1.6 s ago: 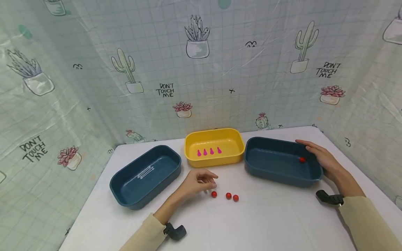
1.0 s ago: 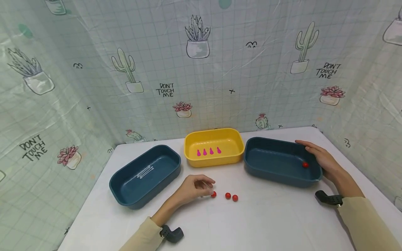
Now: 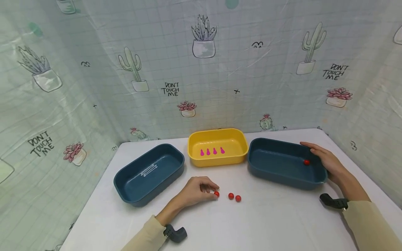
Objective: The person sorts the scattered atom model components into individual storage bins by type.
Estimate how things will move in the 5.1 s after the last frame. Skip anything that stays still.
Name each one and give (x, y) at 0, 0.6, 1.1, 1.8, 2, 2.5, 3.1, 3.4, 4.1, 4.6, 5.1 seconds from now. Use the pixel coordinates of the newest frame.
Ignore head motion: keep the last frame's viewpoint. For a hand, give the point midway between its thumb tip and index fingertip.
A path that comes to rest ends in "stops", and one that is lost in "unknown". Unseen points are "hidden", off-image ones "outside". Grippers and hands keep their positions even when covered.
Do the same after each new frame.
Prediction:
small red ball: (217, 194) (216, 192) (217, 188) (222, 177) (225, 174) (238, 161) (252, 151) (261, 149) (274, 147) (281, 148) (286, 151)
left hand: (217, 194) (217, 194) (216, 189) (222, 178) (225, 175) (237, 162) (252, 153) (260, 151) (274, 148) (281, 150) (286, 154)

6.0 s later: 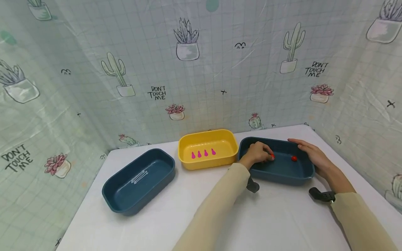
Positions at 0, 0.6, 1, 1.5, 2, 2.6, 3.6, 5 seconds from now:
left hand: (273, 158) (273, 157) (273, 157) (275, 151) (265, 144) (233, 152) (220, 188) (221, 197)

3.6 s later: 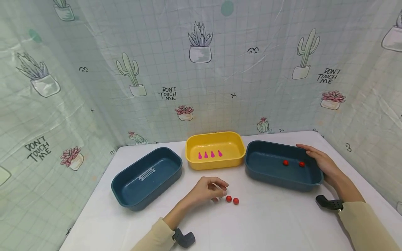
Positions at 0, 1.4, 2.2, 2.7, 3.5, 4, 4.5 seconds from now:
small red ball: (229, 199) (229, 199) (229, 198) (228, 196) (227, 192) (226, 191) (226, 187)
left hand: (226, 190) (227, 199) (228, 199) (227, 197) (226, 193) (226, 193) (226, 189)

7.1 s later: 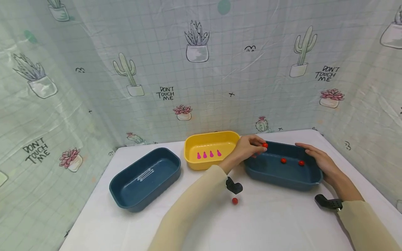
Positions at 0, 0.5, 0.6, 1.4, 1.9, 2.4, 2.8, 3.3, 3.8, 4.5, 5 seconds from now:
small red ball: (265, 146) (277, 148) (279, 149) (280, 161) (280, 164) (281, 166) stops
left hand: (266, 146) (278, 149) (279, 150) (280, 163) (279, 165) (279, 165) (280, 165) (280, 161) (274, 155) (247, 161) (232, 178)

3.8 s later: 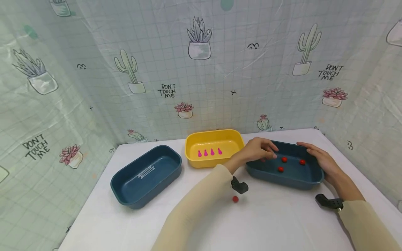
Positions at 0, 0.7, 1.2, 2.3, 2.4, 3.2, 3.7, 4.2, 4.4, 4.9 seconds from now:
left hand: (276, 154) (249, 160) (233, 177) (231, 196) (232, 196) (233, 201) stops

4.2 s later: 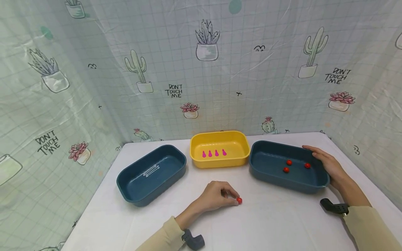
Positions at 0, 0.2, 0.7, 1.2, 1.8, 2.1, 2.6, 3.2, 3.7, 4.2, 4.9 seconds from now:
small red ball: (239, 201) (239, 201) (238, 200) (237, 200) (237, 198) (237, 197) (237, 195) (238, 193) (236, 189) (237, 182) (239, 167)
left hand: (238, 201) (237, 201) (237, 201) (237, 201) (237, 200) (237, 199) (237, 197) (237, 194) (236, 191) (236, 184) (238, 167)

